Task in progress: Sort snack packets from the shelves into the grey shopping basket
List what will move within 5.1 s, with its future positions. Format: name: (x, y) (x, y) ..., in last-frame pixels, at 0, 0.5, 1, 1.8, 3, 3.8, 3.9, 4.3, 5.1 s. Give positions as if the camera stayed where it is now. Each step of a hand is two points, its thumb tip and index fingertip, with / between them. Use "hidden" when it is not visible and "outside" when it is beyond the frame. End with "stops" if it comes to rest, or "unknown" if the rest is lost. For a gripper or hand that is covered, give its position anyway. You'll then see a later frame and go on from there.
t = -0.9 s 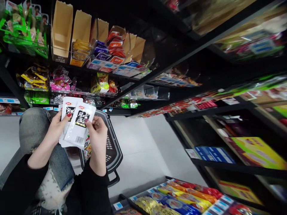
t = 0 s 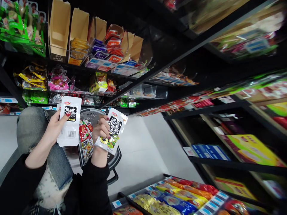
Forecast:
stack of white seaweed snack packets: (70, 121) (69, 121) (75, 110) (67, 120) (73, 122) (70, 121) stops
white seaweed snack packet: (112, 131) (91, 125) (68, 123) (85, 122) (88, 145) hidden hidden hidden hidden
white seaweed snack packet: hidden hidden hidden hidden hidden (98, 120) (107, 124) (104, 124) (88, 126)
left hand: (72, 112)/(71, 109) (71, 113)/(70, 108) (69, 118)/(70, 111) (69, 112)/(68, 107) (75, 119)/(73, 111) (73, 114)/(72, 109) stops
right hand: (110, 120)/(111, 120) (101, 118)/(99, 122) (67, 124)/(65, 123) (89, 122)/(87, 121) (91, 131)/(90, 133) (96, 114)/(93, 115) (101, 117)/(96, 120) (97, 119)/(98, 120) (92, 117)/(92, 120)

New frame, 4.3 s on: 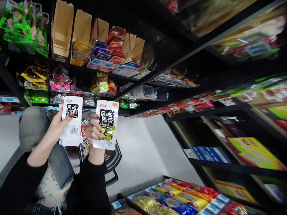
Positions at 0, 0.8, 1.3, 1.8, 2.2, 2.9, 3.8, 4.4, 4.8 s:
stack of white seaweed snack packets: (71, 121) (71, 121) (68, 125) (65, 119) (68, 117) (72, 120) (67, 119) (70, 119) (73, 120)
white seaweed snack packet: (106, 124) (90, 126) (76, 115) (72, 120) (80, 120) (105, 122) (78, 120) (102, 128) (89, 146)
right hand: (99, 119)/(100, 120) (94, 117)/(94, 121) (85, 120)/(83, 123) (70, 121)/(79, 118) (77, 121)/(82, 121) (97, 119)/(93, 125) (86, 117)/(87, 123) (105, 127)/(105, 132) (96, 131)/(94, 134)

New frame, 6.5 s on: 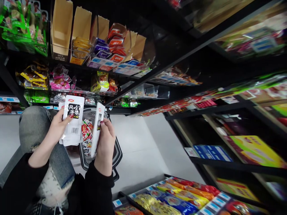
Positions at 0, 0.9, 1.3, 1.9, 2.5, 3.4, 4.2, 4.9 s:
stack of white seaweed snack packets: (72, 120) (77, 109) (71, 120) (74, 120) (70, 122) (72, 123) (70, 125) (67, 126)
white seaweed snack packet: (97, 129) (70, 129) (88, 123) (91, 143) hidden hidden hidden hidden
white seaweed snack packet: hidden hidden hidden hidden (89, 120) (110, 129) (76, 116) (78, 122)
left hand: (74, 115)/(74, 109) (69, 117)/(70, 114) (73, 114)/(73, 108) (75, 115)/(75, 110) (74, 116)/(77, 114) (72, 118)/(77, 115) stops
right hand: (103, 121)/(100, 120) (75, 124)/(77, 121) (95, 122)/(95, 122) unknown

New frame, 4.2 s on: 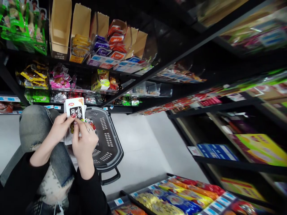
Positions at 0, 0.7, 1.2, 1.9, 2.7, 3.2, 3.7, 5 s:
stack of white seaweed snack packets: (70, 124) (67, 125) (70, 127) (70, 124) (64, 130) (75, 120) (77, 124) (72, 121)
white seaweed snack packet: (75, 115) (78, 120) (78, 112) (85, 118) (72, 123) (111, 141) (91, 145) hidden
left hand: (77, 115)/(78, 118) (77, 116)/(78, 116) (75, 112)/(79, 113) (76, 113)/(78, 116) (75, 113)/(77, 116) (76, 119)/(72, 98) (81, 123)/(74, 103) (72, 115)/(71, 102)
right hand: (79, 124)/(75, 120) (83, 125)/(86, 127) (77, 128)/(73, 129) (88, 125)/(87, 128) (77, 125)/(82, 124) (117, 139)/(119, 146) (97, 128)/(95, 127) (107, 123)/(102, 120)

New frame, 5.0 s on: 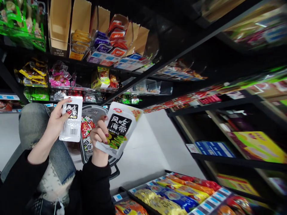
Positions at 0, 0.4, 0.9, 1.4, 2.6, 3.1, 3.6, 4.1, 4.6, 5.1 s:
stack of white seaweed snack packets: (72, 119) (73, 118) (64, 128) (69, 119) (71, 118) (64, 114) (73, 116) (77, 116) (87, 118) (86, 118)
white seaweed snack packet: (118, 129) (92, 116) (74, 120) (76, 117) (105, 122) (90, 141) hidden hidden hidden hidden
left hand: (72, 112)/(71, 100) (80, 116)/(82, 111) (76, 111)/(77, 113) (74, 111)/(78, 111) (74, 111)/(72, 106) (60, 111)/(72, 101) (73, 114)/(76, 104) (72, 111)/(83, 105) (84, 123)/(83, 103) (84, 123)/(80, 101)
right hand: (108, 120)/(102, 117) (92, 119)/(95, 116) (83, 120)/(85, 120) (82, 122)/(84, 123) (112, 123)/(109, 126) (93, 127)/(90, 129) (81, 124)/(82, 127) (83, 124)/(81, 128) (78, 121)/(75, 129) (74, 122)/(75, 130)

